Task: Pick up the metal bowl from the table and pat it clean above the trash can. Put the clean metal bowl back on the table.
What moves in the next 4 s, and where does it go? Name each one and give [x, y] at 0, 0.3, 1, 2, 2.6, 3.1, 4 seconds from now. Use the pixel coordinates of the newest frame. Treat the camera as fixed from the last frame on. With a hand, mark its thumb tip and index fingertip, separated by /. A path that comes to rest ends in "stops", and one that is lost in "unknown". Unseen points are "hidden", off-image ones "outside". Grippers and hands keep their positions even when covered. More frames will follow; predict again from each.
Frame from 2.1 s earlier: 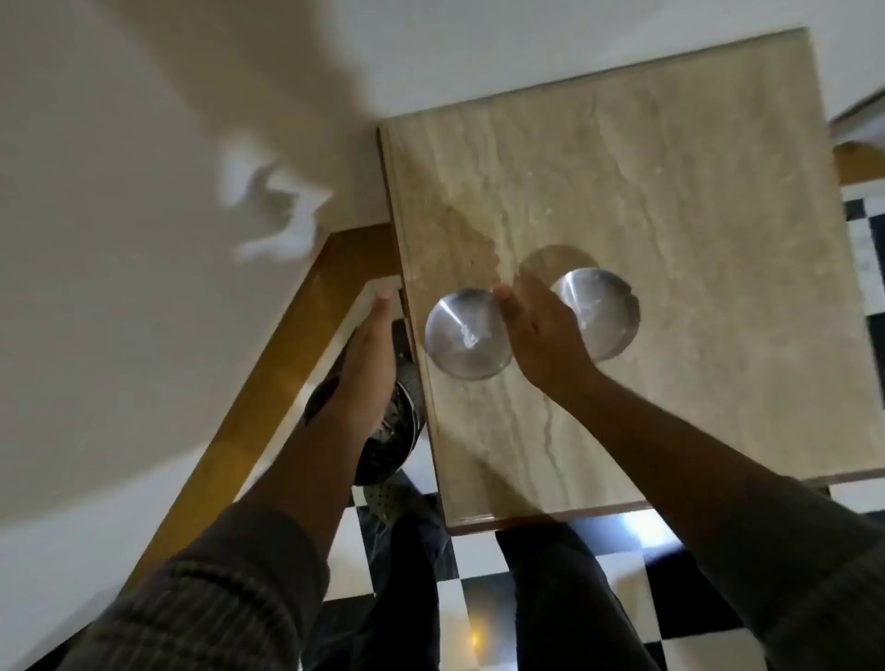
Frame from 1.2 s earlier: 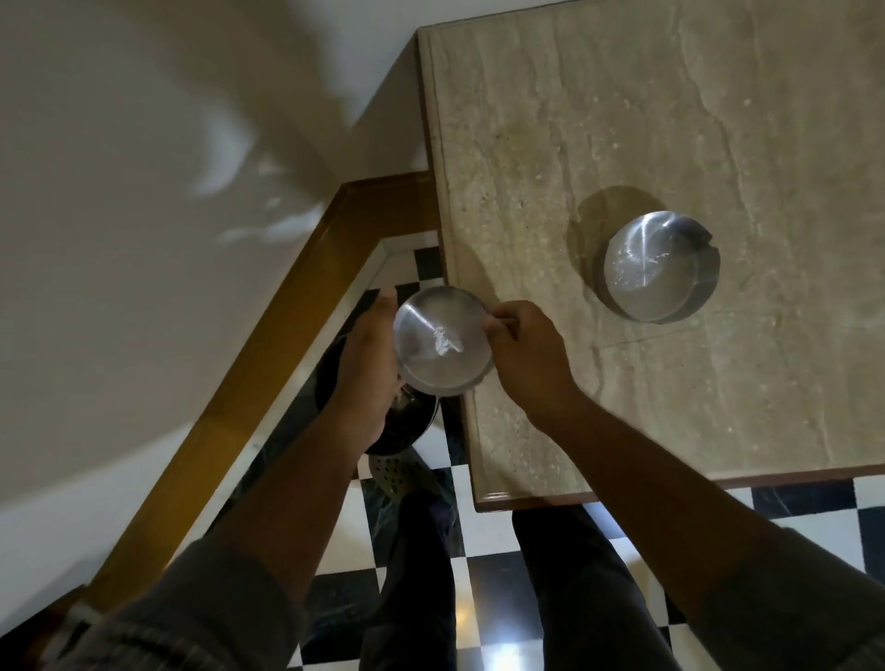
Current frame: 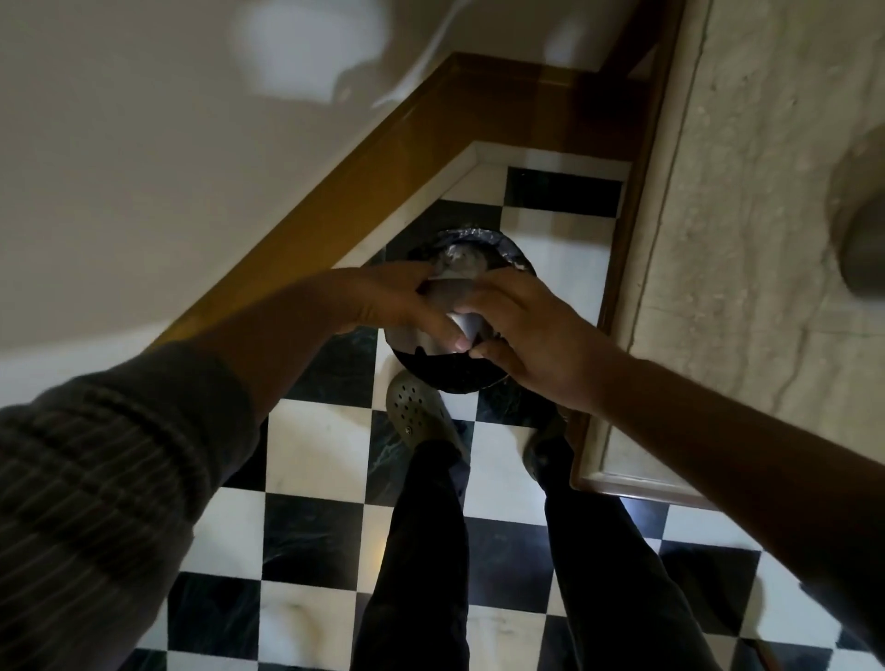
round metal bowl: [445, 313] [450, 285] [457, 269] [469, 280] [468, 269] [558, 222] [769, 218]
left hand: [468, 351]/[462, 299] [458, 352]/[440, 228] [484, 326]/[423, 208] [485, 340]/[436, 216] [428, 219]/[421, 221] [504, 146]/[498, 171] [773, 143]/[755, 161]
right hand: [478, 351]/[461, 303] [481, 377]/[490, 277] [459, 402]/[477, 253] [497, 373]/[473, 277] [512, 271]/[505, 267] [632, 209]/[592, 227] [798, 249]/[771, 249]

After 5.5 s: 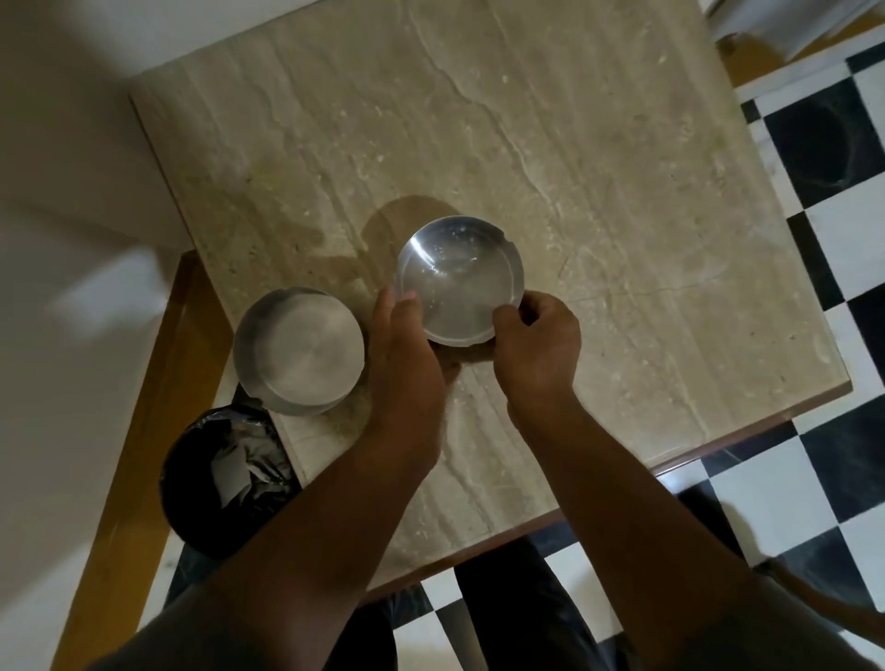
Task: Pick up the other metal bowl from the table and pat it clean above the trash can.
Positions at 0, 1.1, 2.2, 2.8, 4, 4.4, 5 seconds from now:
round metal bowl: [459, 279] [166, 473] [224, 455] [228, 437] [233, 457] [224, 484] [285, 470]
left hand: [418, 286]/[425, 277] [18, 495]/[87, 486] [196, 548]/[146, 435] [200, 526]/[139, 426] [195, 546]/[152, 434] [74, 513]/[145, 498] [131, 495]/[179, 474]
right hand: [506, 311]/[496, 301] [127, 514]/[94, 475] [191, 566]/[128, 474] [123, 623]/[88, 472] [230, 510]/[181, 478] [175, 507]/[178, 494] [280, 475]/[293, 490]

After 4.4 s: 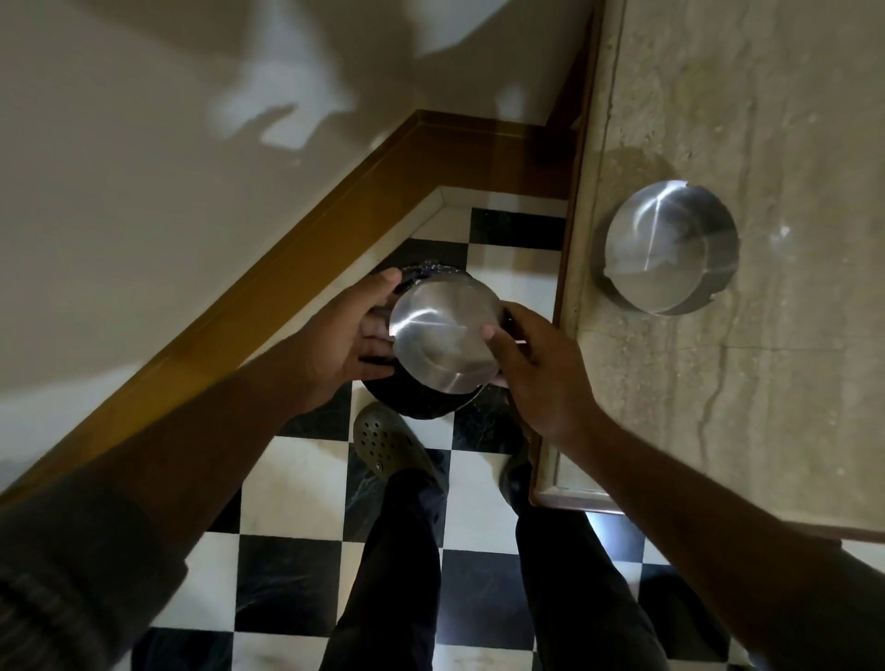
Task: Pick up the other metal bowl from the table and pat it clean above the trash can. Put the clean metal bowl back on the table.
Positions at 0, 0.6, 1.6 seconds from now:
round metal bowl: [447, 332] [551, 353] [850, 292]
left hand: [398, 278]/[410, 302] [522, 289]/[507, 297] [863, 273]/[791, 286]
right hand: [484, 324]/[476, 315] [604, 350]/[576, 371] outside/[853, 324]

